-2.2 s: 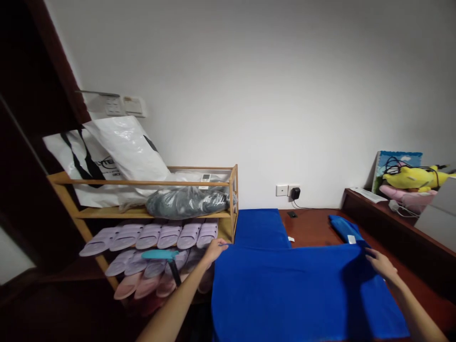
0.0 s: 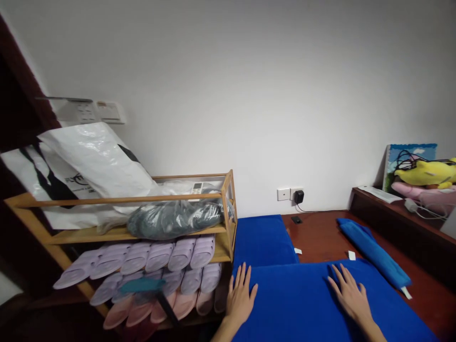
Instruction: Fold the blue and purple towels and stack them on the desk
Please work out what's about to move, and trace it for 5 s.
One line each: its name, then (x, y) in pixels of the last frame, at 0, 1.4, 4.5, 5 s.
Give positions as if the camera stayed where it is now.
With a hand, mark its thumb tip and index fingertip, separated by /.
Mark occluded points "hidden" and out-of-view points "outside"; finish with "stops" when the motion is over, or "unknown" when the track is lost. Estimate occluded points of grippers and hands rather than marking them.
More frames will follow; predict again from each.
dark blue towel: (317, 306) (313, 284) (329, 311) outside
left hand: (253, 285)/(251, 266) (252, 291)/(252, 270) (304, 261)/(300, 262) (294, 232)/(290, 229)
right hand: (336, 285)/(338, 269) (279, 252)/(283, 243) unknown

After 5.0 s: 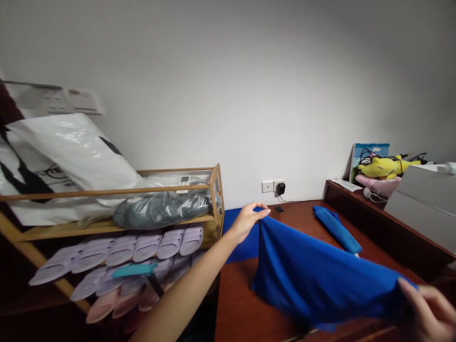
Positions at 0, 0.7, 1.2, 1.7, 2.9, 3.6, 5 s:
dark blue towel: (317, 276) (259, 268) (262, 263) outside (262, 287) (258, 281) (258, 295)
left hand: (269, 211)/(267, 210) (210, 229)/(214, 222) (212, 230)/(209, 233) (157, 310)/(147, 328) (230, 240)/(229, 238) (251, 251)/(250, 240) (235, 322)/(236, 293)

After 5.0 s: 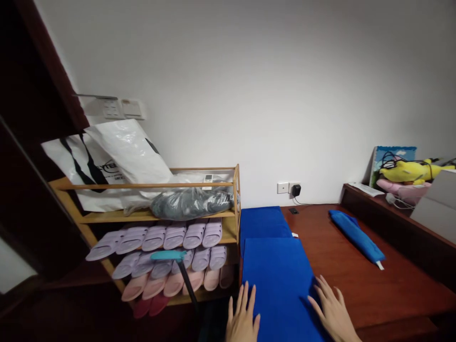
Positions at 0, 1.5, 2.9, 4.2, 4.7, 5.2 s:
dark blue towel: (278, 288) (282, 304) (286, 301) (276, 254) (270, 247) (269, 244)
right hand: (310, 303)/(309, 283) (318, 317)/(314, 305) (331, 251)/(329, 249) (313, 212)/(313, 213) (296, 211)/(294, 212) (279, 226)/(283, 219)

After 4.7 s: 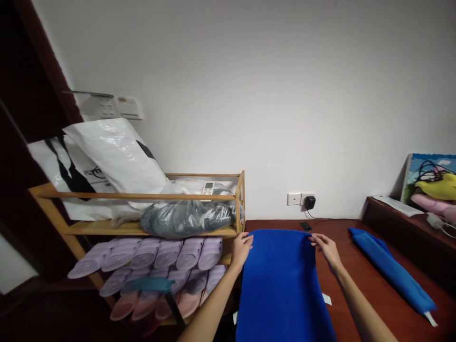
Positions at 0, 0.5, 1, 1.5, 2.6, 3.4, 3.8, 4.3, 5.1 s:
dark blue towel: (281, 283) (278, 274) (280, 276) (279, 275) (279, 254) stops
light blue towel: (393, 271) (393, 271) (393, 271) (393, 271) hidden (398, 271) (367, 338) outside outside
left hand: (255, 237)/(251, 236) (260, 253)/(256, 240) (270, 304)/(272, 278) (269, 310)/(271, 286) (270, 279)/(269, 261) (274, 294)/(273, 273) (275, 298)/(278, 277) outside unknown
right hand: (314, 236)/(312, 237) (292, 252)/(296, 241) (281, 293)/(284, 274) (287, 305)/(292, 284) unknown

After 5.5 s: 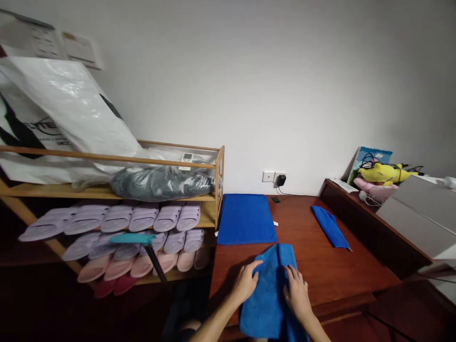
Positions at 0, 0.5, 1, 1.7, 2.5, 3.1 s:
light blue towel: (273, 290) (271, 286) (250, 282) (270, 279) (281, 279) (279, 280)
left hand: (257, 272)/(263, 262) (260, 261)/(265, 248) (226, 272)/(230, 250) (249, 277)/(248, 259) (250, 279)/(249, 260) (234, 304)/(235, 279)
right hand: (288, 286)/(283, 268) (298, 272)/(297, 261) (280, 265)/(280, 250) (327, 276)/(326, 269) (328, 268)/(325, 256) (311, 277)/(309, 262)

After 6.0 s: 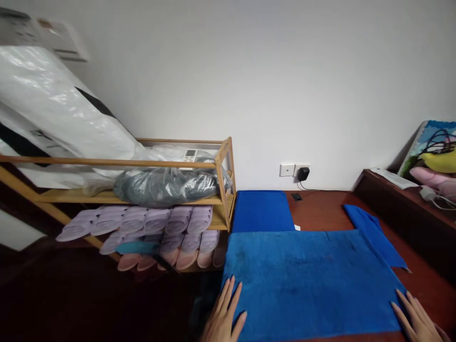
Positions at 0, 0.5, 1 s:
left hand: (241, 314)/(241, 287) (240, 316)/(241, 289) (240, 320)/(246, 296)

